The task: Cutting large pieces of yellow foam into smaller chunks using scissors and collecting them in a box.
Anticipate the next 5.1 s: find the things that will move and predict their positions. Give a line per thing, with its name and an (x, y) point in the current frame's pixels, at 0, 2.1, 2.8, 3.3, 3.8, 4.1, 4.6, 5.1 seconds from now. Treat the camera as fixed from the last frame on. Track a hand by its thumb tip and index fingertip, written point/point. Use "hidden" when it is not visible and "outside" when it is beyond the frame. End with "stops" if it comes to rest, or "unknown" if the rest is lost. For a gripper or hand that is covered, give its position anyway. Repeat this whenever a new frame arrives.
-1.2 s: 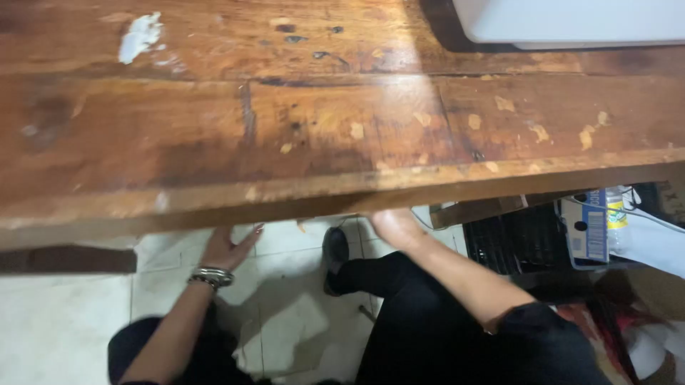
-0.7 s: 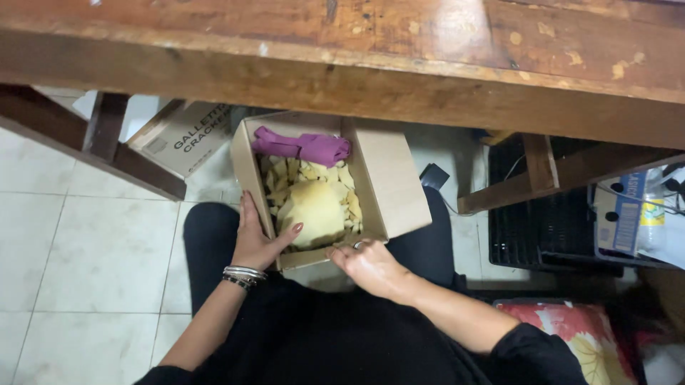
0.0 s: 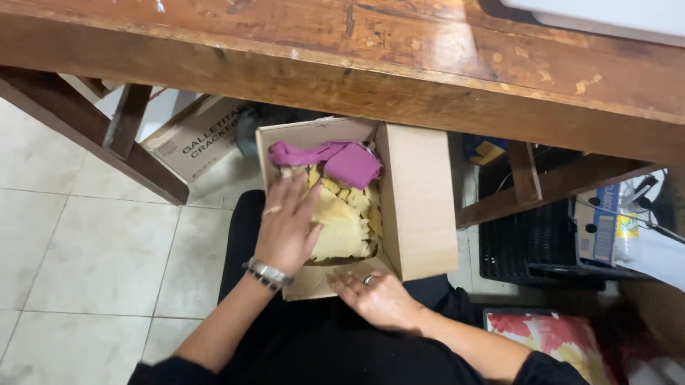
open cardboard box: (345, 205) (343, 189) stops
large yellow foam piece: (335, 228) hidden (334, 214) (308, 204) (289, 178) (306, 200) (313, 215) (313, 230)
metal scissors: hidden outside outside (451, 15) (408, 185) (400, 185) (386, 189) (362, 228)
right hand: (355, 288)/(331, 275) outside unknown

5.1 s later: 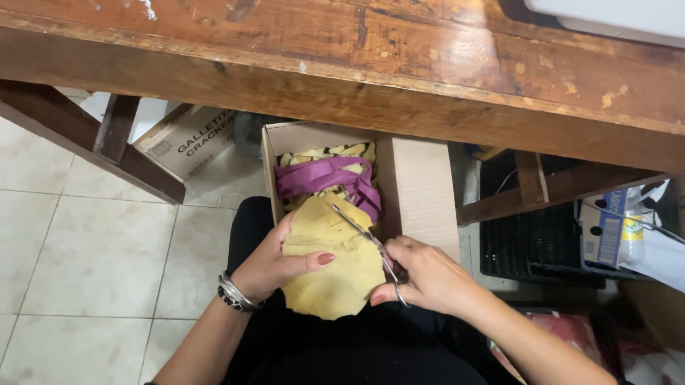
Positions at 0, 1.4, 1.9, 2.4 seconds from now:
large yellow foam piece: (330, 257) (323, 268) (329, 267) (323, 269)
metal scissors: (378, 249) (380, 261) (384, 264) (381, 256)
left hand: (328, 259)/(324, 214) (334, 247)/(331, 212) (343, 267)/(334, 228) (338, 262)/(326, 217)
right hand: (372, 301)/(398, 269) (376, 309)/(397, 289) (378, 321)/(400, 278) (377, 301)/(398, 282)

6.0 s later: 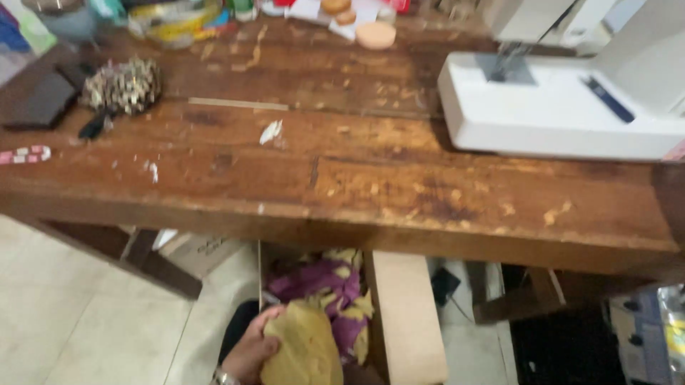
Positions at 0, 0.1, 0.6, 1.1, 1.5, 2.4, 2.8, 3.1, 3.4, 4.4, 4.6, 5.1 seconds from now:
large yellow foam piece: (301, 348) (307, 365) outside outside (246, 342) (267, 180) stops
purple fabric strip: (324, 287) (324, 287) (324, 287) (324, 287) (324, 287) (332, 307) (305, 295) (298, 311) (296, 338) (334, 358) (322, 361) (322, 381)
metal scissors: hidden (271, 312) (271, 312) (271, 312) (373, 373) outside outside (356, 312) (358, 323) outside (343, 378) (336, 381)
left hand: (275, 343)/(288, 310) (279, 346)/(294, 312) outside/(291, 341) (216, 383)/(269, 342) (203, 333)/(221, 288) (313, 277)/(310, 273) (279, 304)/(295, 273) (253, 324)/(275, 322) (223, 347)/(234, 325) (321, 355)/(323, 340) (318, 337)/(317, 326) (325, 357)/(329, 354)
right hand: (605, 260)/(575, 240) (553, 288)/(528, 268) outside outside outside outside outside (326, 353)/(328, 352) (343, 366)/(350, 363) outside outside outside

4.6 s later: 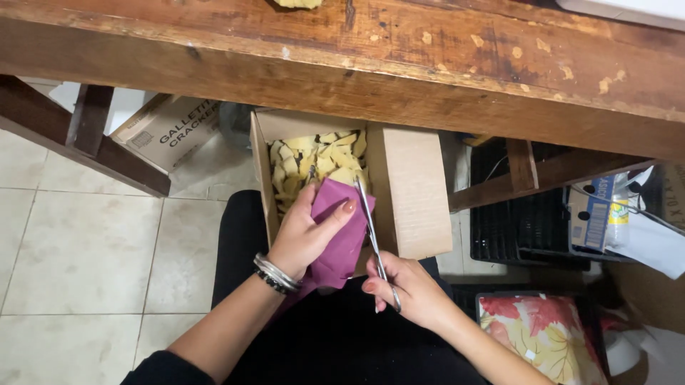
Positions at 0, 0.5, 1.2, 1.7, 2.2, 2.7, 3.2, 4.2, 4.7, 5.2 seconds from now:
purple fabric strip: (338, 235) (335, 253) (331, 258) (318, 262) (311, 267) (320, 267) (315, 258) (328, 272) (318, 258) (325, 256)
metal scissors: (375, 245) (371, 246) (370, 261) (378, 269) (377, 260) (370, 266) (375, 270) (371, 273) (375, 273) (371, 260)
left hand: (353, 208)/(344, 200) (355, 227)/(355, 226) (351, 226)/(353, 233) (342, 233)/(331, 249) (332, 247)/(318, 253) (350, 242)/(324, 250) (331, 226)/(334, 223) (350, 248)/(343, 255) (338, 218)/(334, 219) (347, 248)/(338, 221)
right hand: (364, 281)/(374, 282) (365, 284)/(375, 287) (362, 299)/(378, 299) (386, 313)/(387, 303) (372, 303)/(396, 298) (369, 314)/(382, 296) (381, 312)/(378, 304) (372, 320)/(385, 295) (382, 318)/(381, 299) (362, 302)/(386, 298)

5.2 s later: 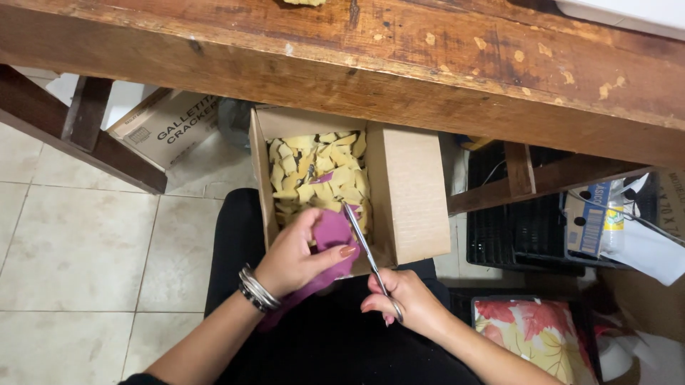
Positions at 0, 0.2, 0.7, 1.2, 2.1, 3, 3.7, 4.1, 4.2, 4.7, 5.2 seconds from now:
purple fabric strip: (324, 255) (322, 261) (313, 279) (331, 261) (343, 242) (327, 240) (331, 248) (319, 248) (319, 250) (314, 264) (321, 258)
metal scissors: (370, 260) (379, 265) (369, 274) (393, 214) (395, 204) (367, 254) (366, 261) (372, 261) (367, 267) (363, 266) (371, 263)
left hand: (346, 247)/(337, 220) (335, 240)/(339, 227) (349, 261)/(331, 174) (362, 237)/(360, 168) (354, 252)/(360, 216) (337, 233)/(336, 218) (350, 242)/(342, 230) (338, 231)/(332, 225) (341, 226)/(340, 218) (344, 242)/(332, 203) (336, 230)/(327, 248)
right hand: (359, 303)/(383, 298) (380, 311)/(387, 299) (372, 324)/(391, 303) (363, 256)/(369, 236) (360, 242)/(364, 236) (353, 294)/(375, 291) (361, 307)/(369, 295) (374, 296)/(372, 301) (379, 304)/(367, 306) (360, 308)/(368, 304) (372, 303)/(371, 300)

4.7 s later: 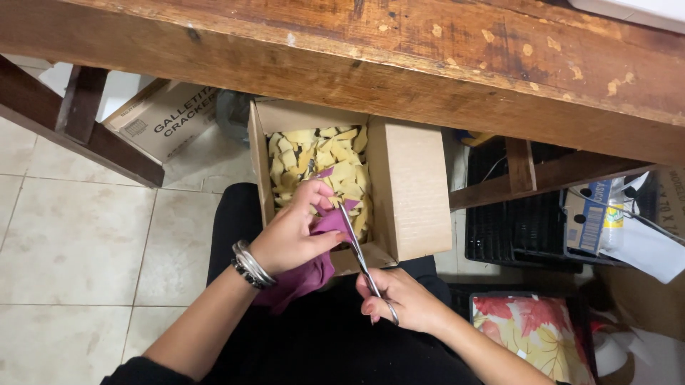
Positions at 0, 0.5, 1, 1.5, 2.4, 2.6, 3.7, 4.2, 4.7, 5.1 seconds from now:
purple fabric strip: (314, 260) (321, 254) (316, 259) (317, 253) (341, 243) (344, 229) (322, 241) (328, 256) (358, 221) (331, 217)
metal scissors: (363, 262) (371, 259) (365, 256) (378, 250) (372, 252) (378, 249) (379, 256) (396, 219) (425, 191) (443, 203)
left hand: (344, 238)/(332, 198) (336, 225)/(327, 244) (345, 230)/(349, 224) (339, 216)/(338, 211) (368, 252)/(345, 198) (357, 250)/(360, 216) (341, 228)/(349, 217) (369, 231)/(358, 213) (347, 243)/(369, 223) (326, 228)/(327, 212)
right hand: (360, 305)/(368, 301) (372, 300)/(371, 296) (355, 297)/(375, 297) (372, 293)/(379, 294) (369, 295)/(377, 291) (375, 290)/(383, 292) (374, 297)/(386, 298) (360, 248)/(367, 215) (381, 220)/(387, 228) (406, 236)/(400, 239)

